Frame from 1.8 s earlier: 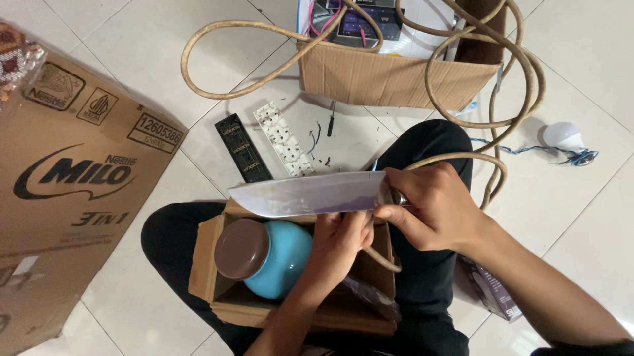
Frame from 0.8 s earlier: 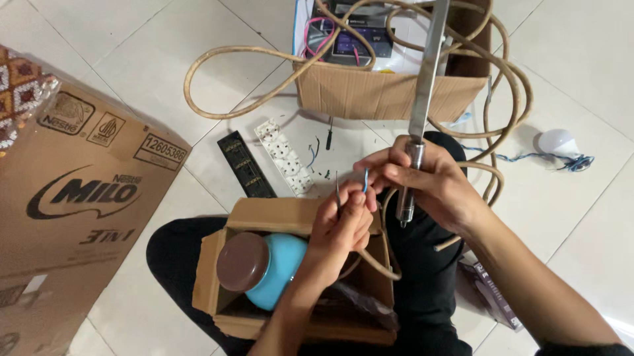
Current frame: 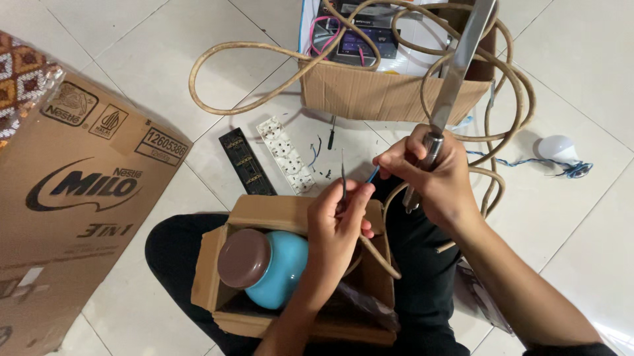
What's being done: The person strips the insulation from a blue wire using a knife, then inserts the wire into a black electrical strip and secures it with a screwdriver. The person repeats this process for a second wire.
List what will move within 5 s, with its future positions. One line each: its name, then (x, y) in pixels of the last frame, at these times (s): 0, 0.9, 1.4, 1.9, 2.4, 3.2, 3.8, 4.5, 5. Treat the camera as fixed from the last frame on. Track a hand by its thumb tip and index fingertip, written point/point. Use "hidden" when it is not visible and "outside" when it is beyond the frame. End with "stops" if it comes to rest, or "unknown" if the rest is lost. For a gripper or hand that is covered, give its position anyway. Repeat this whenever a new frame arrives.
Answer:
large steel kitchen knife: (448, 94) (464, 99) (376, 142) (346, 198) (433, 126) (349, 200) (409, 143) outside (570, 176)
beige cable with blue and black wires: (374, 253) (377, 250) (375, 249) (380, 254) (380, 264) (380, 253) (380, 222) (403, 129) (399, 221)
left hand: (370, 192)/(368, 195) (379, 187)/(373, 185) (368, 189)/(368, 183) (376, 204)/(363, 193) (384, 212)/(383, 203) (370, 200)/(367, 181) (384, 164)/(390, 158) (408, 42)/(409, 52) (392, 144)/(387, 155)
right hand: (388, 158)/(420, 158) (394, 161)/(427, 159) (397, 181)/(394, 192) (385, 216)/(393, 195) (444, 148)/(441, 180) (387, 224)/(404, 211) (433, 180)/(437, 195) outside (618, 321)/(611, 336)

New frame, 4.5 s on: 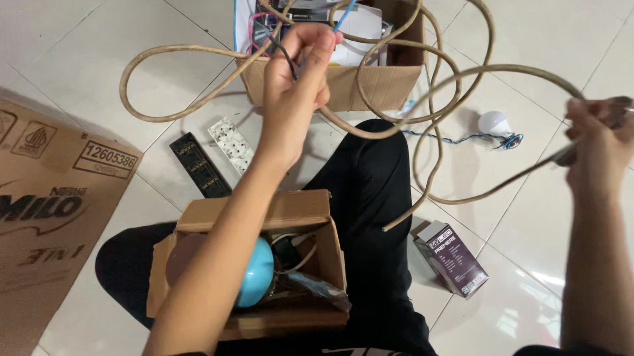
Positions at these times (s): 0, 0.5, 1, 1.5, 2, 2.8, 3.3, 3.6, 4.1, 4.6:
large steel kitchen knife: (584, 144) (504, 150) (434, 156) (372, 160) (362, 167) (364, 161) (358, 160) (367, 149) (364, 153) (359, 162)
beige cable with blue and black wires: (345, 126) (365, 214) (368, 239) (382, 234) (384, 231) (393, 229) (392, 228) (390, 238) (391, 225) (394, 226)
left hand: (316, 44)/(324, 53) (340, 141)/(339, 152) (368, 169)/(364, 179) (363, 171)/(365, 179) (368, 172)/(368, 176) (376, 166)/(376, 165) (370, 167)/(375, 168) (365, 182)/(372, 186) (372, 166)/(373, 173) (374, 168)/(376, 175)
right hand: (571, 107)/(583, 115) (573, 278)/(569, 293) (512, 206)/(497, 231) (385, 179)/(401, 196) (381, 182)/(404, 184) (384, 176)/(404, 179) (379, 176)/(401, 178) (386, 165)/(400, 178) (385, 169)/(404, 185) (380, 177)/(402, 182)

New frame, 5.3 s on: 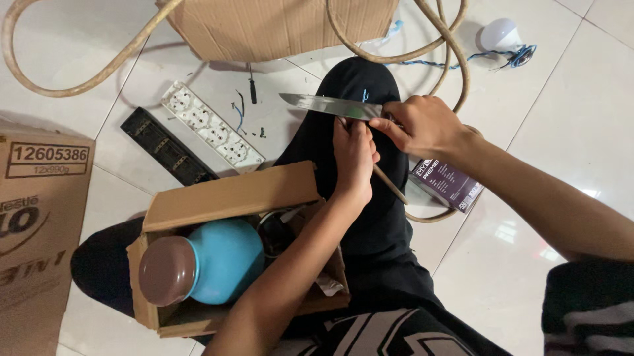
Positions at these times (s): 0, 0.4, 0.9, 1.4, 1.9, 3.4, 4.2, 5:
large steel kitchen knife: (345, 108) (347, 103) (377, 83) (386, 73) (422, 47) (376, 10) (349, 96) (345, 99)
beige cable with blue and black wires: (390, 184) (390, 185) (388, 192) (388, 187) (386, 184) (379, 188) (379, 188) (380, 198)
left hand: (360, 114)/(365, 119) (360, 117)/(366, 124) (365, 122)/(372, 125) (360, 119)/(371, 122) (370, 116)/(377, 119) (347, 128)/(343, 132) (345, 120)/(342, 129) (338, 123)/(343, 136)
right hand: (375, 122)/(397, 127) (373, 117)/(400, 122) (401, 106)/(411, 127) (387, 116)/(394, 125) (384, 91)/(410, 92) (364, 86)/(393, 74) (365, 117)/(396, 117) (359, 118)/(400, 121)

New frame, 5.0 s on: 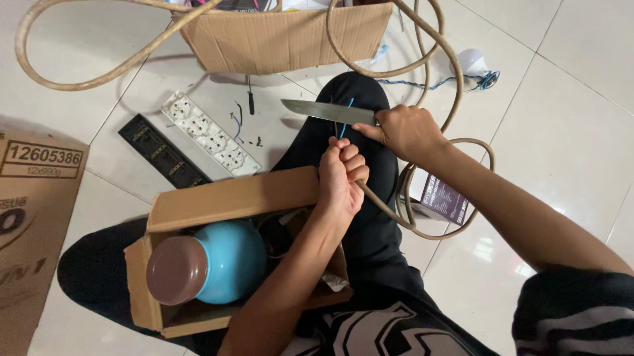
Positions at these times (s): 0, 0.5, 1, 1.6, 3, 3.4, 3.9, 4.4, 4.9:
large steel kitchen knife: (342, 114) (345, 110) (379, 79) (389, 58) (341, 6) (326, 31) (309, 26) (299, 34) (303, 45)
beige cable with blue and black wires: (377, 203) (392, 231) (375, 232) (376, 232) (330, 230) (322, 221) (317, 213) (312, 220) (314, 218)
left hand: (337, 135)/(342, 146) (342, 161)/(352, 176) (329, 159)/(337, 178) (333, 159)/(342, 181) (269, 154)/(289, 164) (256, 153)/(277, 162) (261, 152)/(271, 149) (244, 140)/(244, 125) (250, 142)/(238, 127)
right hand: (356, 130)/(391, 133) (357, 128)/(389, 133) (378, 113)/(391, 137) (359, 102)/(377, 101) (277, 133)/(304, 132) (266, 139)/(293, 138) (269, 128)/(297, 117) (268, 137)/(297, 127) (268, 147)/(294, 140)

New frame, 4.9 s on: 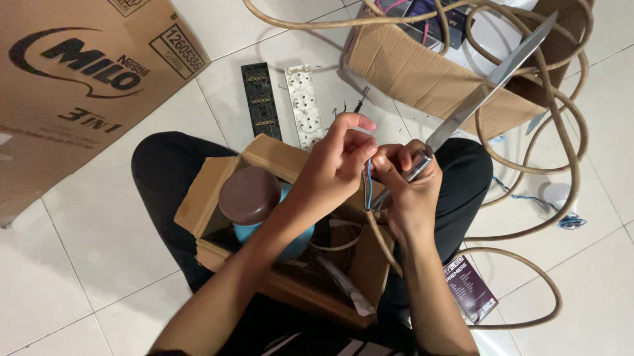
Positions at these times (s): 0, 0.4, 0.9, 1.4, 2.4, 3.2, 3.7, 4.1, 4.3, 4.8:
large steel kitchen knife: (468, 107) (467, 109) (502, 116) (466, 100) (359, 112) (368, 125) stops
beige cable with blue and black wires: (379, 237) (380, 241) (388, 233) (382, 233) (358, 233) (408, 192) (389, 139) (439, 128) (451, 132) (450, 129)
white power strip cover: (304, 107) (304, 107) (304, 107) (304, 107) (304, 107) (304, 107) (321, 132) (326, 114) (342, 112) (357, 125)
left hand: (374, 145)/(370, 128) (372, 152)/(361, 140) (384, 178)/(383, 175) (369, 169)/(376, 172) (325, 154)/(337, 144) (360, 100)/(367, 92) (307, 141)/(332, 133) (324, 145)/(349, 103) (334, 142)/(366, 100) (251, 60)/(249, 80)
right hand: (378, 158)/(403, 167) (377, 164)/(402, 173) (390, 150)/(417, 166) (389, 154)/(414, 159) (378, 138)/(390, 130) (378, 117)/(370, 127) (390, 139)/(386, 154) (415, 133)/(425, 143) (424, 138)/(446, 144) (417, 142)/(439, 145)

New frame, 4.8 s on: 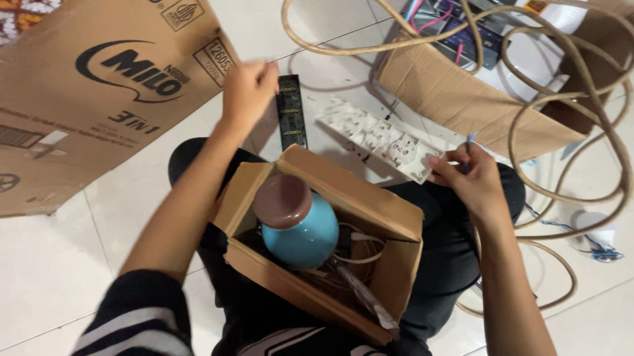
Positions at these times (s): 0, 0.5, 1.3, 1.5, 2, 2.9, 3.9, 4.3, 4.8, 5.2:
beige cable with blue and black wires: (470, 150) (407, 148) (363, 157) (365, 151) (374, 182) (443, 229) (392, 233) (386, 232) (379, 229) (374, 229)
white power strip cover: (376, 138) (358, 118) (334, 118) (334, 118) (334, 118) (334, 118) hidden hidden hidden hidden
black power strip base: (290, 114) (303, 114) (267, 141) (260, 118) (260, 88) (301, 138) (300, 106) (304, 112) stops
left hand: (283, 70)/(278, 89) (296, 123)/(291, 124) (266, 158)/(270, 155) (269, 142)/(272, 134) (277, 113)/(263, 69) (302, 12)/(347, 103) (264, 84)/(348, 76) (271, 83)/(363, 83) (282, 84)/(352, 83) (281, 91)/(351, 81)
right hand: (435, 161)/(457, 166) (386, 154)/(402, 156) (352, 155)/(339, 171) (360, 146)/(345, 167) (361, 148)/(350, 176) (427, 157)/(455, 172) (401, 199)/(399, 205) (387, 197)/(395, 205) (376, 197)/(386, 191) (366, 194)/(369, 172)

